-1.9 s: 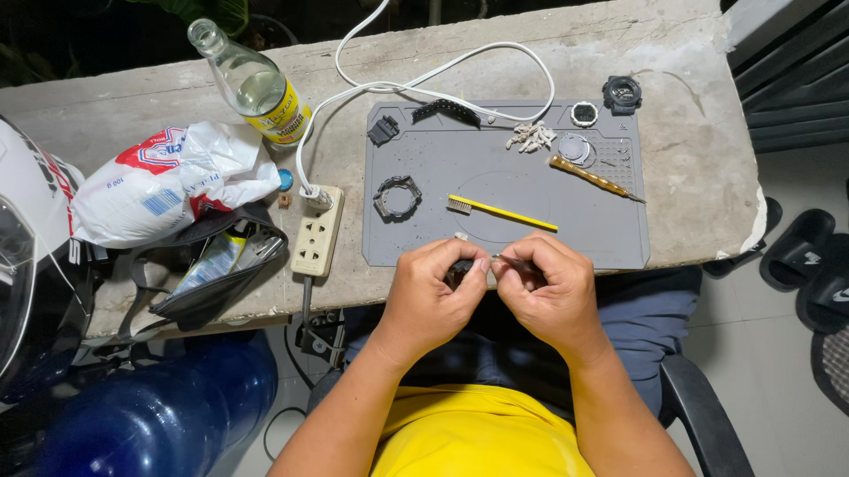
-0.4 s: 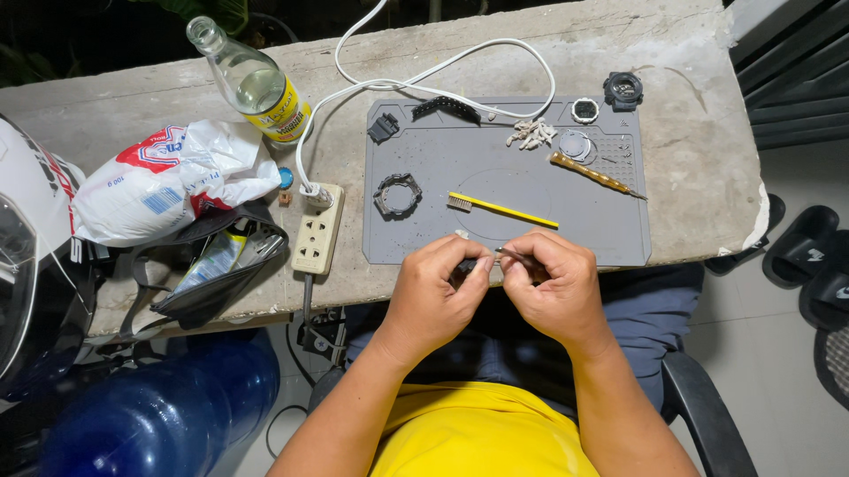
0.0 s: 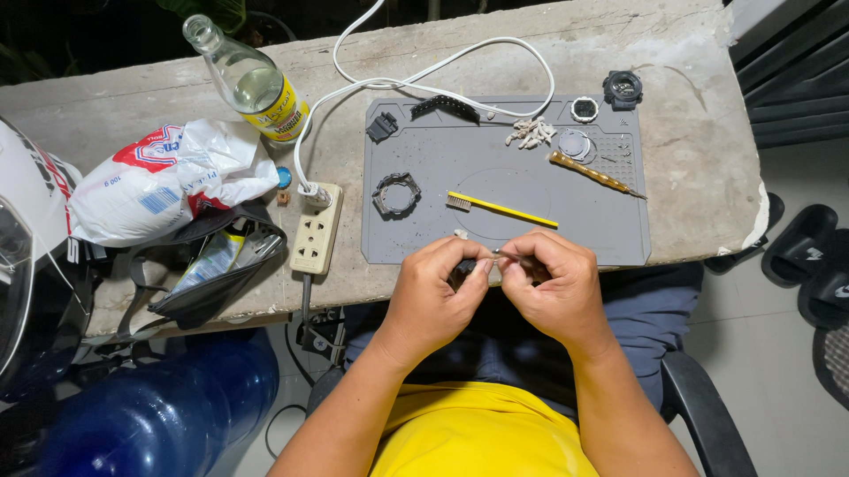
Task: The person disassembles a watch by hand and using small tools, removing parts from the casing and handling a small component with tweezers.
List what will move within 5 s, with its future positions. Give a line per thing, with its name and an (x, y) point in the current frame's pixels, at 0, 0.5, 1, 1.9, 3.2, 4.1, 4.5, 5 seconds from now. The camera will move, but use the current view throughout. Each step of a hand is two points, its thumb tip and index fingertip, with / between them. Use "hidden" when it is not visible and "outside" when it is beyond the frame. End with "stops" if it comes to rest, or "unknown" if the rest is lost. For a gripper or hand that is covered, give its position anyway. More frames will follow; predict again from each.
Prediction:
black watch strap with metal buckle: (463, 269) (460, 268) (450, 265) (458, 264) (475, 252) (535, 242) (547, 229) (577, 209)
metal tweezers: (517, 258) (513, 263) (544, 245) (527, 256) (551, 252) (614, 241) (663, 219) (660, 225)
tiny metal spring bar: hidden hidden (489, 255) (497, 252) (516, 245) (577, 239) (622, 212) (622, 216)
left hand: (485, 258)/(489, 261) (481, 254)/(485, 266) (474, 244)/(482, 256) (487, 254)/(490, 256) (500, 237)/(505, 251) (564, 241)/(565, 239) (583, 228)/(575, 233) (601, 208)/(612, 188)
right hand: (509, 258)/(503, 261) (505, 260)/(498, 267) (530, 241)/(517, 254) (512, 248)/(501, 253) (533, 239)/(530, 265) (588, 234)/(585, 246) (637, 210)/(629, 220) (634, 214)/(627, 223)

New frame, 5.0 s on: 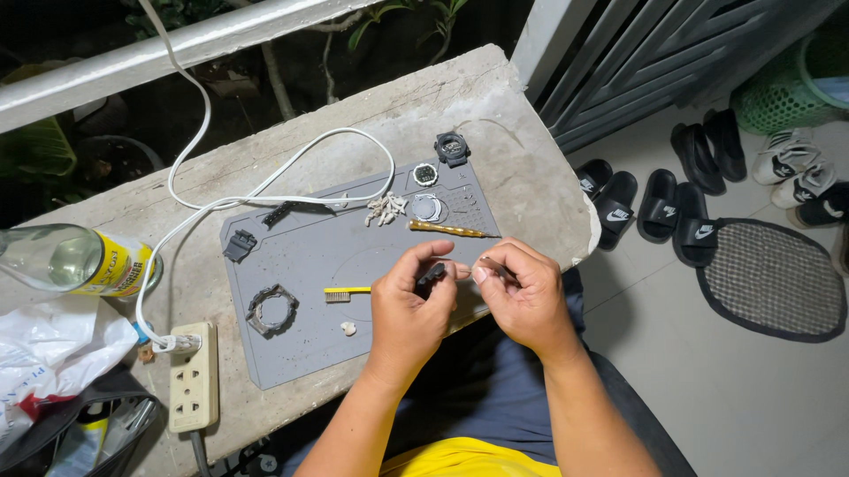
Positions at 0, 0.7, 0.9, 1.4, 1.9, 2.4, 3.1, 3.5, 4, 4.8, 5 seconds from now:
black watch strap with metal buckle: (430, 277) (408, 296) (397, 295) (382, 293) (336, 342) (312, 342) (329, 347) (327, 347) (332, 349) (351, 353) (354, 356)
metal tweezers: (500, 270) (511, 209) (493, 208) (514, 213) (417, 292) (355, 379) (401, 322) (401, 324) (413, 320) stops
tiny metal spring bar: (468, 272) (487, 212) (471, 212) hidden hidden hidden hidden hidden hidden hidden hidden
left hand: (449, 269)/(451, 249) (436, 288)/(426, 266) (427, 285)/(418, 271) (409, 283)/(402, 270) (314, 328)/(354, 282) (289, 331)/(312, 290) (317, 345)/(291, 301) (319, 347)/(287, 303) (344, 365)/(301, 306) (339, 358)/(325, 346) (338, 357)/(330, 364)
right hand: (478, 266)/(474, 276) (500, 212)/(496, 210) (486, 208)/(479, 208) (511, 217)/(521, 241) (398, 305)/(389, 285) (320, 393)/(307, 369) (369, 342)/(359, 331) (369, 349)/(363, 333) (382, 341)/(373, 325) (388, 336)/(383, 335) (387, 337)/(382, 339)

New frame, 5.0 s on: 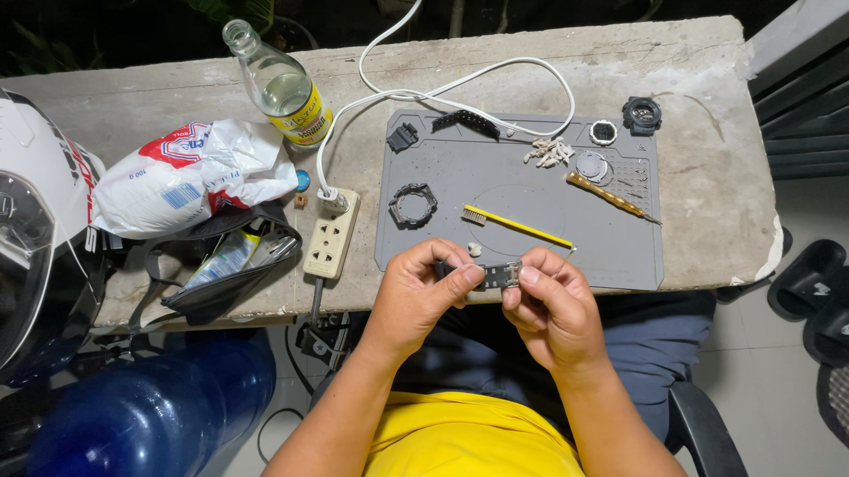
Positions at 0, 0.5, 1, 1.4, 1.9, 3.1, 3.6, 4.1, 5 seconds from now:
black watch strap with metal buckle: (488, 276) (494, 276) (495, 275) (491, 273) (499, 287) (431, 251) (434, 254) (499, 259) (499, 265)
metal tweezers: (561, 265) (561, 265) (562, 264) (564, 261) (554, 264) (522, 250) (505, 249) (578, 243) (573, 252)
small white cotton wad: (475, 248) (475, 248) (475, 248) (475, 248) (475, 248) (475, 248) (468, 247) (519, 248) (512, 258)
left hand: (479, 268)/(464, 273) (483, 266)/(483, 259) (480, 266)/(489, 256) (473, 264)/(483, 254) (495, 287)/(498, 272) (424, 251)/(430, 243) (430, 253)/(435, 245) (504, 257)/(509, 251) (500, 244)/(509, 255)
right hand: (525, 271)/(517, 272) (527, 271)/(518, 272) (528, 266)/(520, 274) (531, 260)/(522, 267) (527, 264)/(519, 278) (495, 257)/(500, 246) (481, 251)/(480, 243) (559, 245)/(570, 241) (543, 254)/(556, 255)

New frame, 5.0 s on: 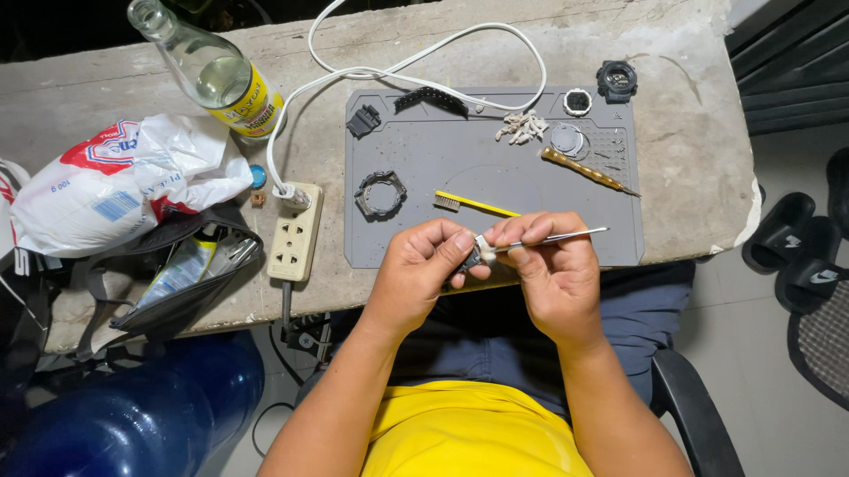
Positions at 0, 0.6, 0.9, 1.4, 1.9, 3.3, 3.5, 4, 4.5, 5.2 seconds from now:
metal tweezers: (548, 240) (546, 241) (544, 242) (544, 242) (570, 223) (548, 239) (550, 239) (548, 238) (549, 240) (552, 246)
small white cotton wad: (486, 249) (486, 255) (483, 258) (482, 259) (510, 241) (487, 249) (490, 253) stops
left hand: (472, 235)/(483, 245) (471, 240)/(480, 251) (469, 241)/(477, 254) (468, 241)/(474, 255) (480, 238)/(490, 242) (474, 248)/(475, 229) (476, 251)/(478, 229) (474, 252)/(477, 230) (475, 253)/(477, 230) (480, 254)/(480, 223)
right hand: (517, 244)/(531, 244) (519, 247)/(533, 246) (515, 250)/(528, 247) (515, 252)/(525, 248) (543, 230)/(555, 223) (515, 245)/(523, 244) (513, 246)/(522, 247) (512, 247)/(521, 246) stops

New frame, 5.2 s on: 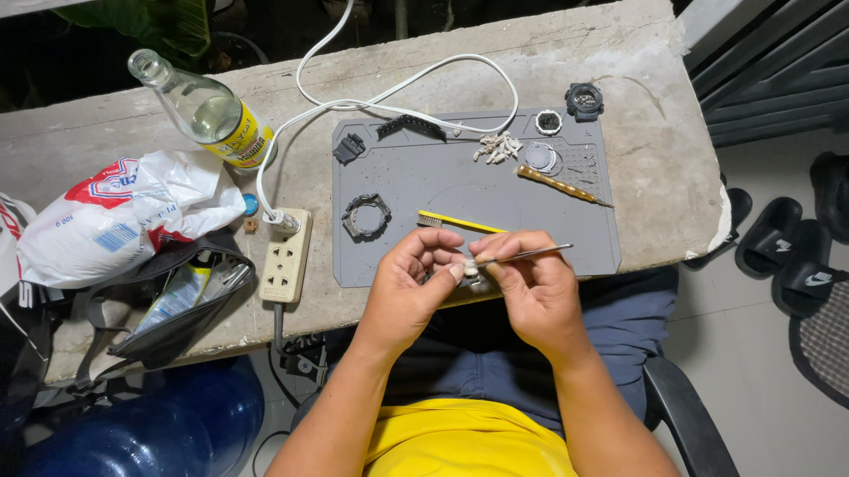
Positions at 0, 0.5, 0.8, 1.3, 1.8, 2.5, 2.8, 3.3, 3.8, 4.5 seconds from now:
black watch strap with metal buckle: (463, 274) (457, 269) (459, 269) (456, 271) (445, 262) (446, 263) (451, 262) (453, 265) (451, 282) (450, 282)
metal tweezers: (524, 256) (555, 243) (520, 258) (552, 247) (530, 271) (537, 257) (509, 257) (511, 252) (536, 248) (548, 251)
small white cotton wad: (470, 268) (500, 262) (477, 284) (495, 268) (475, 255) (481, 263) (457, 262) (459, 262) (479, 255) (490, 249)
left hand: (460, 266)/(459, 237) (453, 264)/(451, 237) (453, 262)/(449, 236) (458, 270)/(454, 244) (446, 259)/(440, 240) (444, 258)/(439, 235) (448, 259)/(443, 236) (450, 262)/(444, 235) (475, 272)/(458, 242) (467, 272)/(448, 241)
right hand: (489, 263)/(500, 261) (522, 254)/(533, 252) (488, 275)/(495, 272) (522, 258)/(529, 252) (492, 266)/(513, 264) (502, 259)/(515, 256) (477, 259)/(487, 258) (477, 256)/(485, 255) (507, 248)/(518, 246) (513, 248)/(525, 247)

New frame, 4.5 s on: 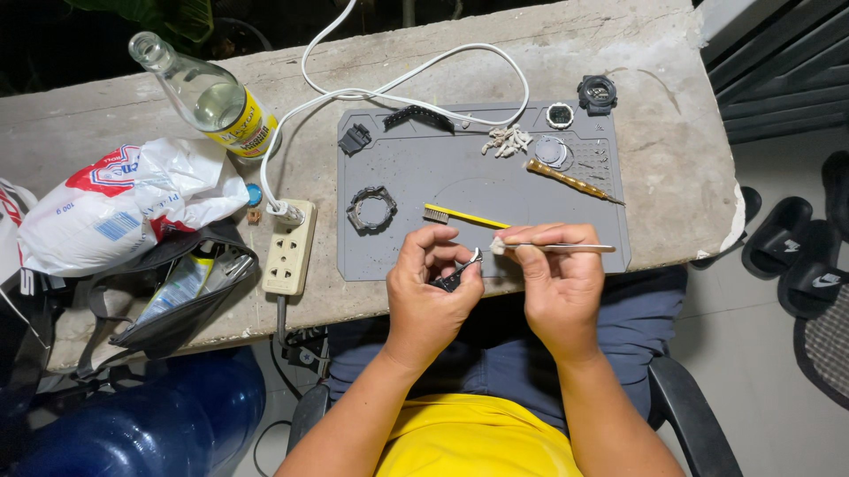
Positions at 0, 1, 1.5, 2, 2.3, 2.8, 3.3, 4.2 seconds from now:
black watch strap with metal buckle: (455, 277) (469, 283) (463, 301) (457, 299) (462, 301) (457, 285) (421, 256) (449, 278)
metal tweezers: (557, 248) (554, 260) (536, 266) (532, 275) (537, 268) (562, 253) (518, 246) (543, 266)
small white cotton wad: (497, 245) (491, 249) (476, 259) (468, 270) (473, 265) (497, 248) (473, 243) (468, 242)
left hand: (473, 267)/(454, 236) (466, 257)/(476, 239) (468, 263)/(477, 250) (459, 260)/(469, 249) (462, 259)/(472, 249) (451, 248)/(461, 236) (442, 268)/(435, 214) (458, 288)/(444, 220)
right hand: (521, 244)/(534, 244) (525, 258)/(544, 255) (499, 267)/(520, 264) (490, 277)/(511, 274) (499, 269)/(519, 265) (528, 248)/(545, 249) (490, 243)/(500, 241) (528, 264)/(524, 266)

